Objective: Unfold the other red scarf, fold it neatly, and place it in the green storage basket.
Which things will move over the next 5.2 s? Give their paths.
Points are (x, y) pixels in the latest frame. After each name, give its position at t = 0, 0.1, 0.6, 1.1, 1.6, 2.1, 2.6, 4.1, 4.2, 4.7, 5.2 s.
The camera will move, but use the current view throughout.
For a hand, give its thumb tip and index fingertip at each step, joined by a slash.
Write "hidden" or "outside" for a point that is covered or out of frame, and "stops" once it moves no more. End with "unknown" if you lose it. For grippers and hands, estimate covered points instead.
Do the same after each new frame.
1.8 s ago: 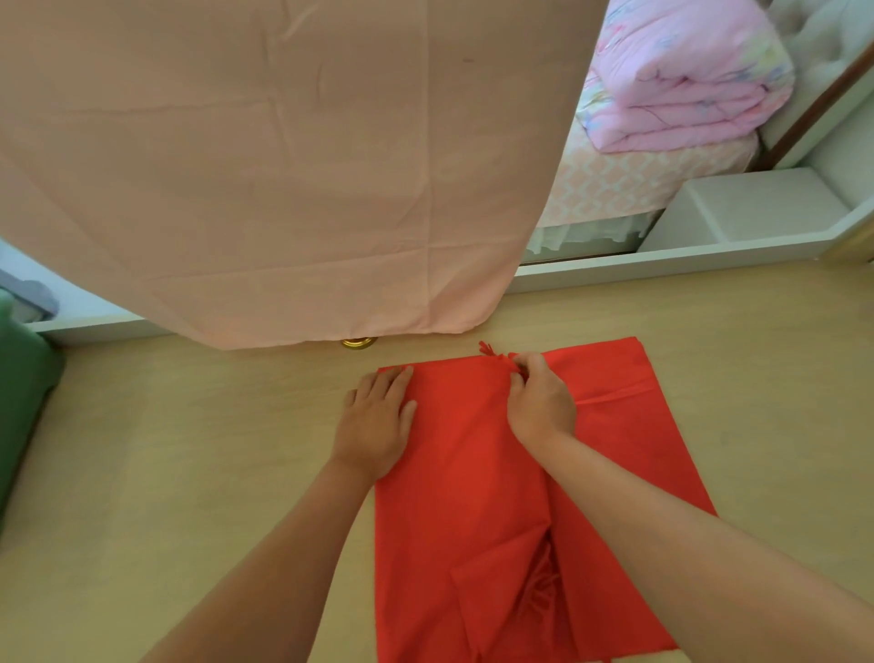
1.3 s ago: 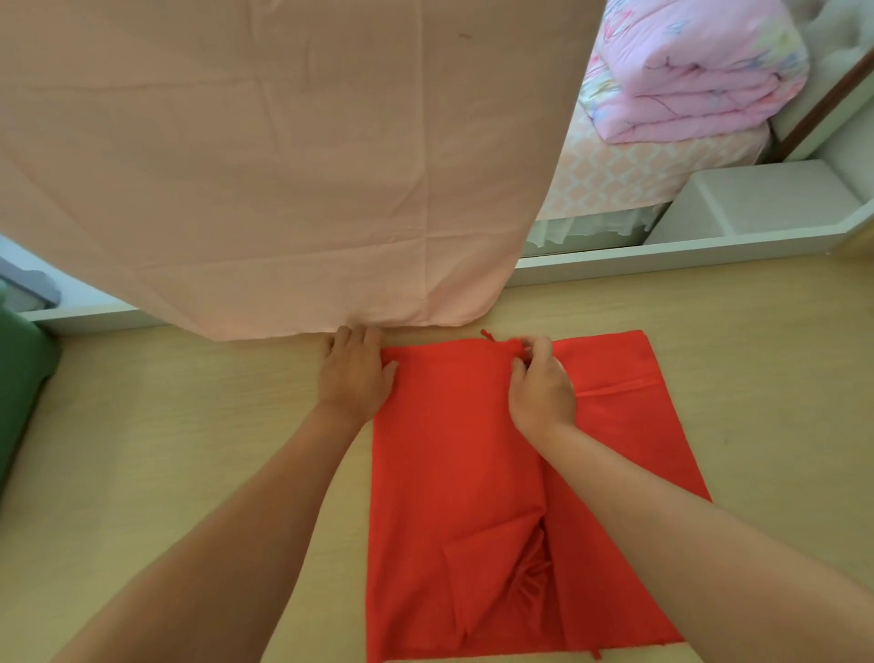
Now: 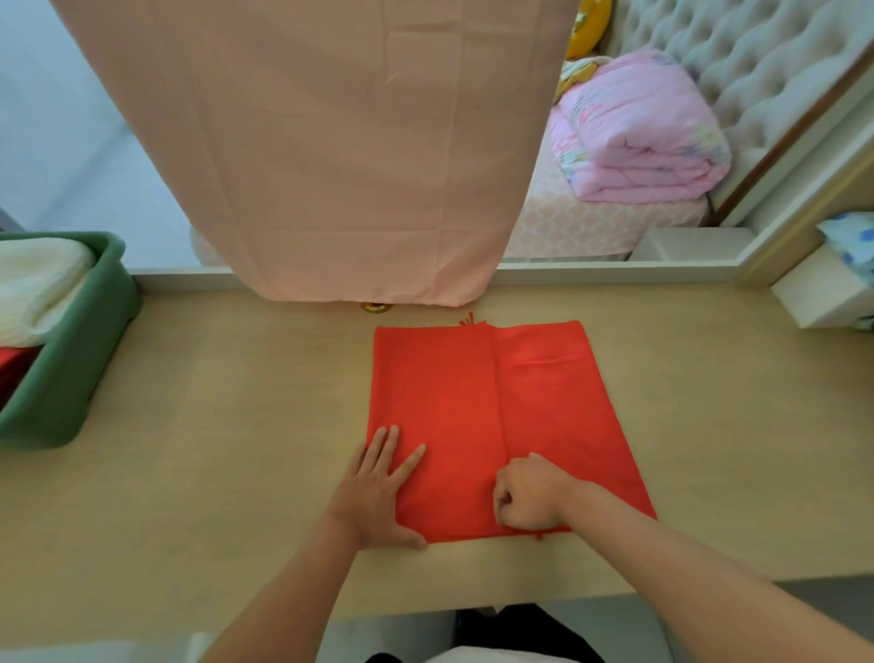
red scarf: (498, 427) (494, 432) (447, 446) (439, 440) (422, 445) (435, 464) (455, 412) (471, 412) (474, 410) (490, 405) (470, 430)
left hand: (434, 543)/(423, 441) (431, 527)/(417, 450) (362, 528)/(357, 502) (303, 444)/(343, 416) (313, 568)/(326, 527) (336, 513)/(333, 517) (376, 340)/(382, 337) (420, 332)/(427, 326) (425, 327)/(428, 327) (481, 365)/(468, 347) (466, 423)/(460, 402)
right hand: (509, 505)/(503, 517) (493, 483)/(491, 489) (442, 506)/(441, 474) (337, 565)/(376, 514) (468, 584)/(465, 544) (530, 537)/(542, 553) (549, 370)/(538, 367) (523, 374)/(528, 373) (528, 371)/(532, 372) (548, 385)/(548, 378) (518, 464)/(500, 409)

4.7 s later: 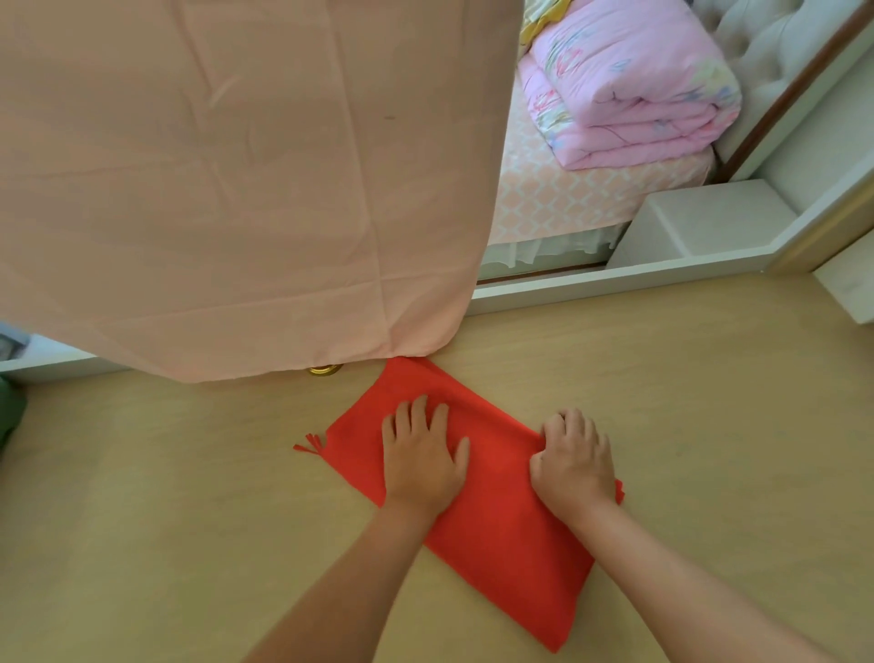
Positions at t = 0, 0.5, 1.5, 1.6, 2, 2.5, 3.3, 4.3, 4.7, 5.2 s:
red scarf: (478, 492) (454, 538) (432, 651) (432, 655) (434, 592) (432, 549) (448, 572) (344, 590) outside outside
left hand: (461, 440)/(443, 412) (447, 535)/(438, 499) outside outside (360, 611)/(356, 610) outside/(441, 583) (379, 549)/(361, 524) outside/(316, 540) outside/(65, 624) outside
right hand: (549, 457)/(548, 444) (519, 584)/(490, 500) outside outside (514, 611)/(504, 578) (467, 645)/(449, 574) (519, 535)/(521, 537) (365, 591)/(377, 514) outside/(181, 599) outside

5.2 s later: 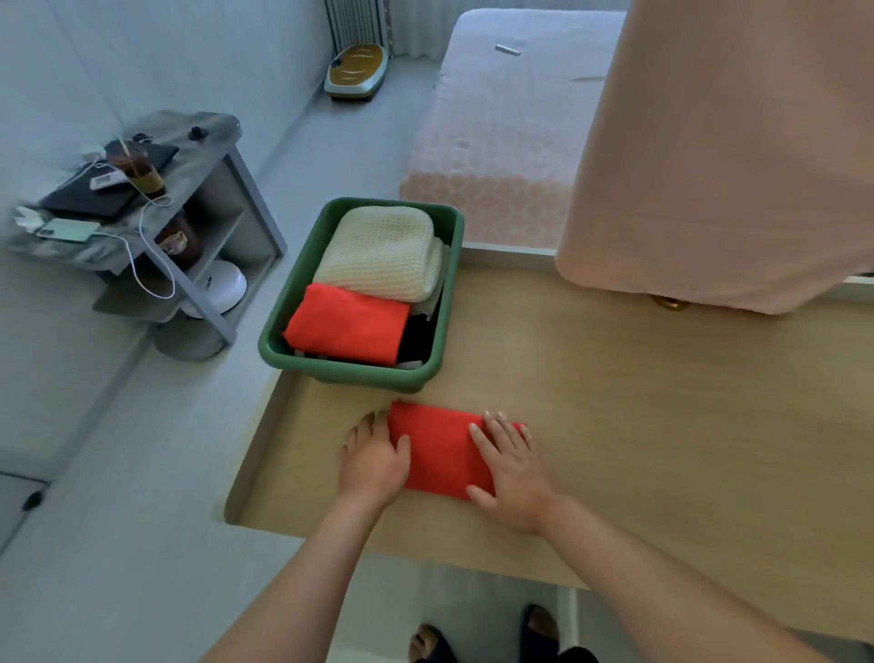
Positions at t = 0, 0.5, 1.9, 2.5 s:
red scarf: (448, 450) (466, 451) (349, 317) (349, 324)
left hand: (405, 432)/(381, 408) (438, 440)/(420, 433) (299, 288)/(312, 256) (319, 305)/(327, 286)
right hand: (470, 483)/(474, 419) (493, 485)/(486, 436) (391, 286)/(376, 269) (366, 320)/(386, 290)

